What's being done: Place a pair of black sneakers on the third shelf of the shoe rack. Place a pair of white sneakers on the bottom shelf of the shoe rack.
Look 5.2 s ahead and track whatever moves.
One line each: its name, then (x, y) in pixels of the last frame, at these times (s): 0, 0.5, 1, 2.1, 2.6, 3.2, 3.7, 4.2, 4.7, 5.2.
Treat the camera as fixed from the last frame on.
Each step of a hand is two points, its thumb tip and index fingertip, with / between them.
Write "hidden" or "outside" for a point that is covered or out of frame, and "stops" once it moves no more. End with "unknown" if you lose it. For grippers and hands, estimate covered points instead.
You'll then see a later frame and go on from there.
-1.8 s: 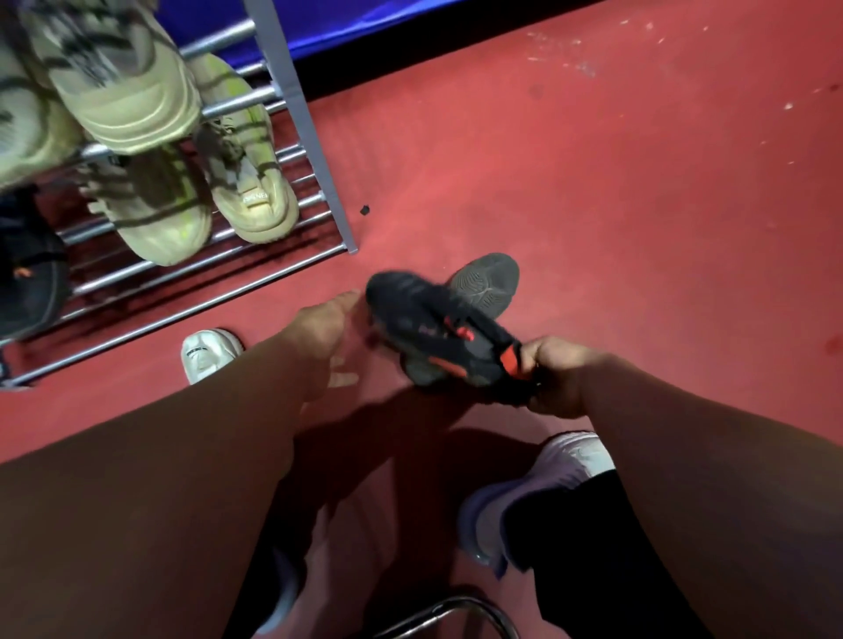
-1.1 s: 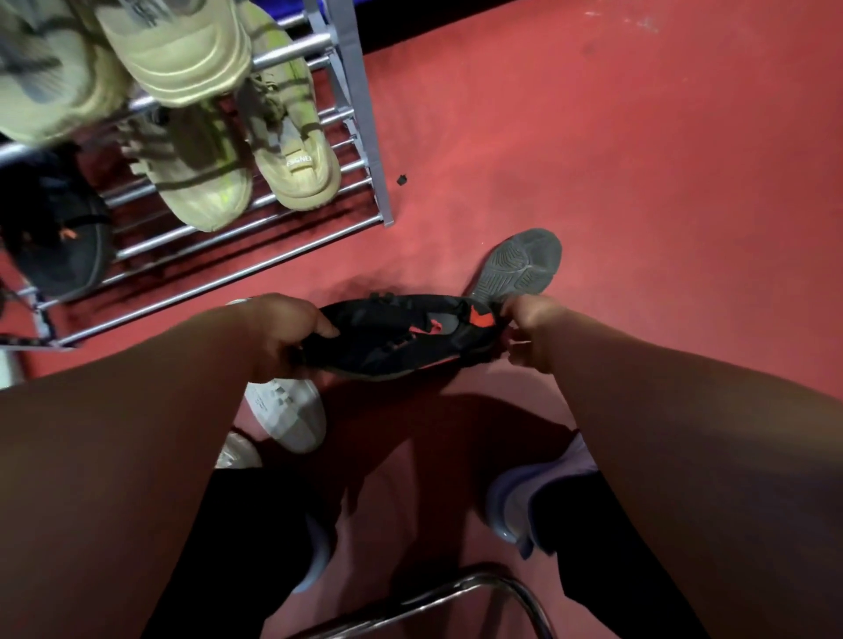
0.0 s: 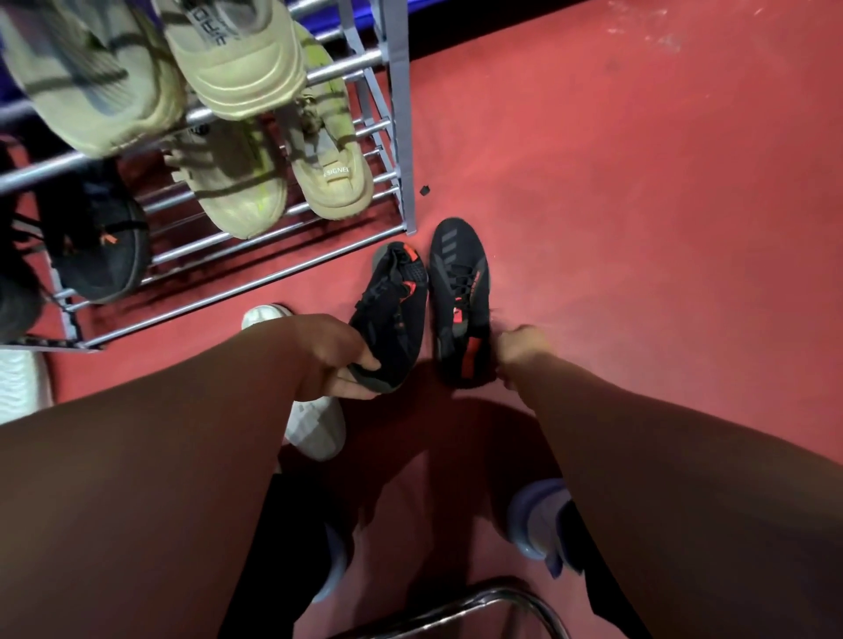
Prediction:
black sneaker with red tabs: (390, 316) (393, 315) (377, 328) (198, 408) (262, 306) (274, 266) (297, 252) (291, 236) stops
black sneaker with red tabs: (461, 300) (449, 277) (460, 308) (316, 364) (340, 266) (372, 231) (374, 231) (371, 225) stops
left hand: (369, 373)/(383, 366) (372, 377)/(384, 366) (354, 337)/(362, 352) (153, 496)/(181, 464) (263, 369)/(257, 343) (271, 302)/(260, 274) (306, 288)/(301, 271) (286, 301)/(299, 293) outside outside
right hand: (492, 335)/(492, 353) (433, 339)/(443, 351) (472, 306)/(473, 329) (323, 372)/(331, 383) (359, 308)/(349, 298) (369, 239)/(369, 255) (370, 246)/(368, 252) (366, 277)/(360, 282) (115, 320)/(147, 331) unknown

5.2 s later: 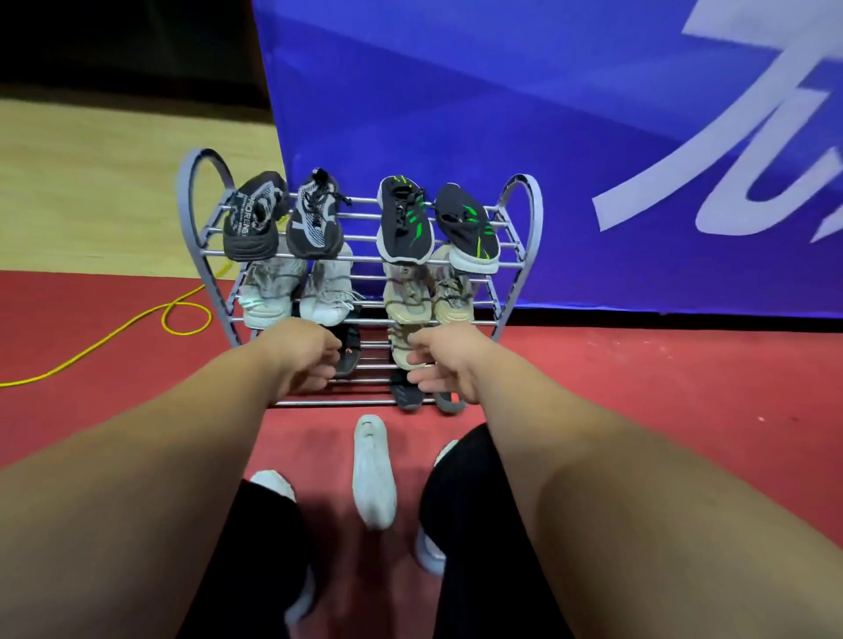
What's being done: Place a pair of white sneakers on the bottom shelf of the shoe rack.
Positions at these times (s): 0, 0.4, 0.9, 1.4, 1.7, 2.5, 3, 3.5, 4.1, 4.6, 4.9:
white knit sneaker: (374, 470) (374, 470) (374, 470) (363, 460) (330, 456) (291, 473) (290, 459) (287, 459) (288, 429) (379, 411) (400, 404)
white knit sneaker: (195, 431) (195, 431) (195, 431) (195, 431) (195, 431) (195, 430) (201, 430) (230, 477) (244, 460) (290, 421) (319, 408)
left hand: (335, 346)/(337, 351) (323, 358)/(330, 360) (329, 440)/(335, 443) (339, 472)/(338, 478) (323, 466)/(332, 472) (168, 457)/(176, 465) (193, 464)/(198, 458) (230, 500)/(235, 503) (244, 451)/(250, 457) (284, 411)/(288, 415) (315, 392)/(322, 401)
right hand: (411, 337)/(407, 344) (394, 352)/(393, 361) (380, 430)/(377, 434) (364, 459)/(366, 463) (311, 463)/(318, 464) (313, 464)/(306, 461) (317, 475)/(313, 477) (313, 476)/(310, 481) (306, 433)/(304, 431) (395, 406)/(394, 409) (411, 396)/(411, 400)

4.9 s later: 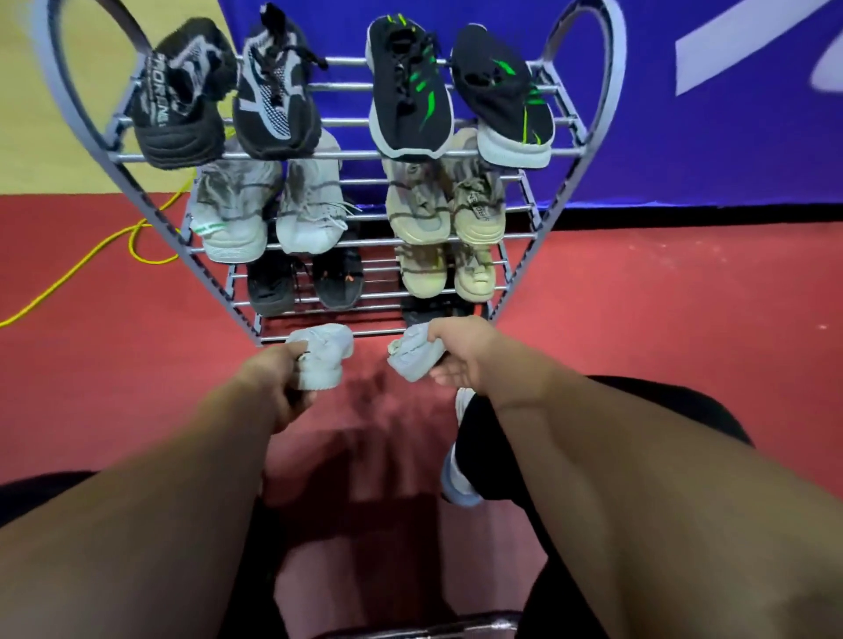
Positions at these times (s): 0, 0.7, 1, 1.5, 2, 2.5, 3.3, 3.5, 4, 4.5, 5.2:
white knit sneaker: (416, 352) (375, 373) (361, 348) (353, 338) (350, 322) stops
white knit sneaker: (319, 354) (304, 346) (299, 354) (294, 351) (300, 352) (298, 348) (302, 344) (297, 332) (293, 332) (301, 328) (301, 328)
left hand: (309, 342)/(319, 352) (298, 359)/(302, 367) (298, 367)/(305, 373) (294, 367)/(300, 370) (298, 366)/(304, 369) (295, 355)/(300, 357) (294, 353)/(300, 354) (289, 324)/(295, 331) (282, 338)/(297, 346) (276, 324)/(293, 341) (271, 320)/(293, 339)
right hand: (431, 342)/(431, 346) (389, 396)/(390, 391) (385, 367)/(384, 364) (353, 372)/(361, 358) (349, 334)/(347, 331) (353, 346)/(348, 344) (353, 360)/(348, 364) (355, 362)/(350, 364) (355, 362)/(351, 367) (357, 332)/(353, 337) (351, 325)/(348, 332)

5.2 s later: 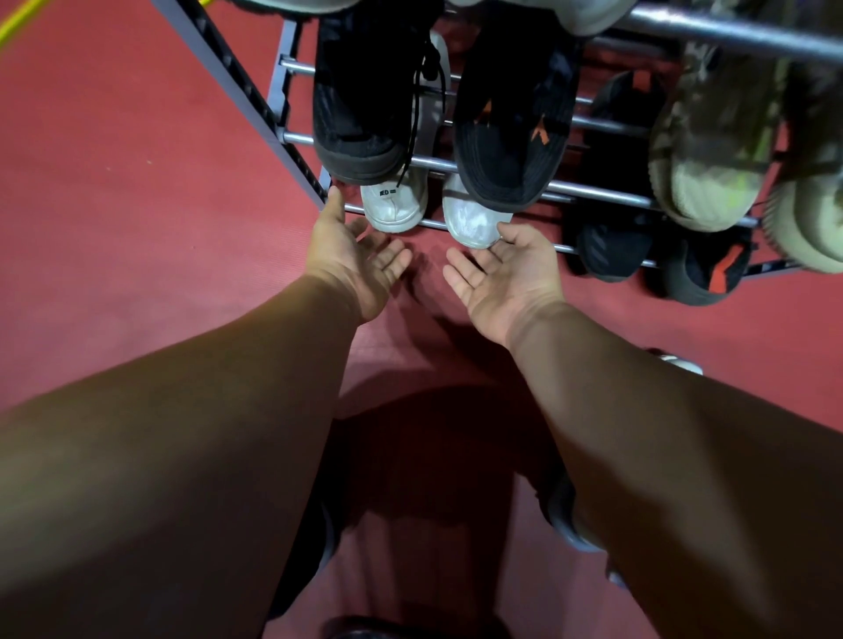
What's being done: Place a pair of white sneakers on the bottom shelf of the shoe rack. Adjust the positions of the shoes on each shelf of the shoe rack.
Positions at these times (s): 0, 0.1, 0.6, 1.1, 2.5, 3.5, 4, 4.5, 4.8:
left hand: (350, 182)/(380, 219) (349, 183)/(379, 220) (327, 165)/(370, 234) unknown
right hand: (492, 230)/(475, 232) (490, 231)/(475, 234) (551, 229)/(540, 242) unknown

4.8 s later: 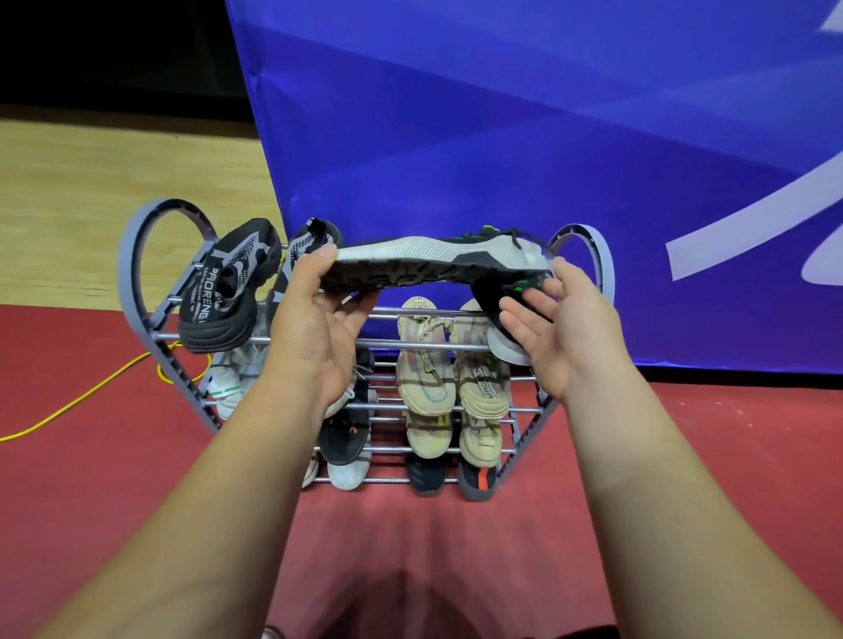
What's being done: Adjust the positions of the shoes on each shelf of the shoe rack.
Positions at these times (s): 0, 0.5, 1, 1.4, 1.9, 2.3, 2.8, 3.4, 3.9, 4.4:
black sneaker with green stripes: (435, 262) (445, 270) (435, 285) (427, 275) (404, 282) (406, 289) (413, 287) (447, 290) stops
black sneaker with green stripes: (504, 303) (504, 303) (504, 303) (504, 303) (504, 303) (504, 303) (520, 292) (526, 294) (528, 296) (519, 293)
left hand: (338, 255)/(347, 256) (325, 253)/(346, 255) (332, 263)/(363, 257) (430, 307)/(429, 287) (431, 331)/(417, 288) (447, 355)/(413, 309) (447, 349)/(407, 312) (477, 351)/(436, 309) (485, 349)/(446, 307) (477, 350)/(442, 309)
right hand: (549, 261)/(528, 278) (574, 255)/(523, 274) (531, 280)/(509, 274) (451, 302)/(467, 285) (412, 327)/(419, 325) (486, 305)/(484, 313) (494, 337)/(541, 314) (494, 342)/(538, 307) (494, 342)/(533, 308) (506, 341)/(526, 309)

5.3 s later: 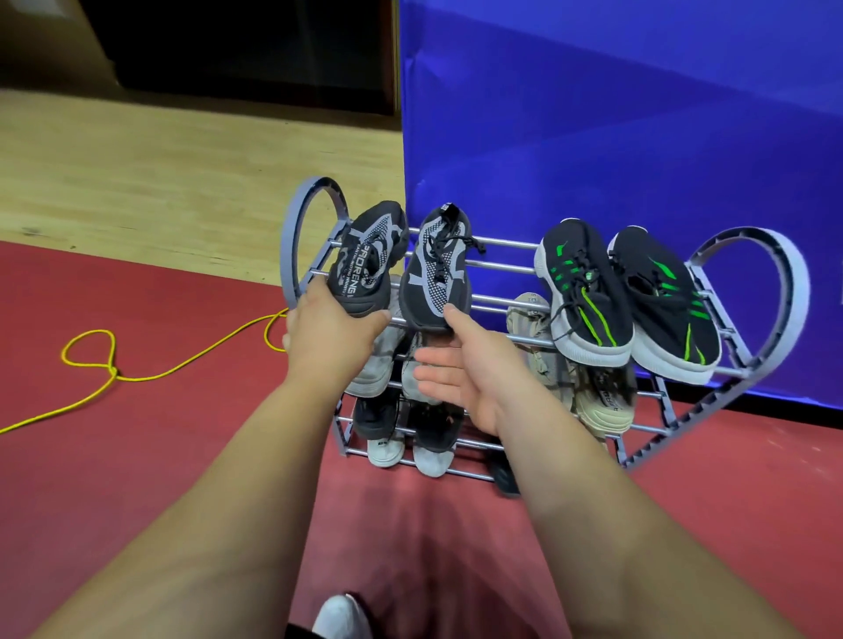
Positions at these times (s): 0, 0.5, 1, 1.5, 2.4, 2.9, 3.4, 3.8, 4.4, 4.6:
black and grey patterned sneaker: (439, 267) (437, 269) (482, 262) (561, 259) (523, 257) (499, 226) (483, 275) (481, 286) (464, 277) (453, 270)
left hand: (393, 306)/(349, 289) (382, 304)/(338, 277) (378, 271)/(367, 245) (449, 255)/(444, 276) (416, 271)/(444, 254) (439, 265)/(467, 246) (458, 324)/(444, 319) (389, 290)/(382, 267) (380, 308)/(344, 274) (380, 309)/(344, 276)
right hand: (440, 307)/(429, 338) (435, 321)/(428, 330) (515, 292)/(499, 305) (671, 295)/(658, 313) (689, 228)/(610, 246) (506, 252)/(527, 246) (492, 272)/(502, 269) (477, 286)/(492, 297) (425, 328)/(472, 300) (408, 318)/(457, 289)

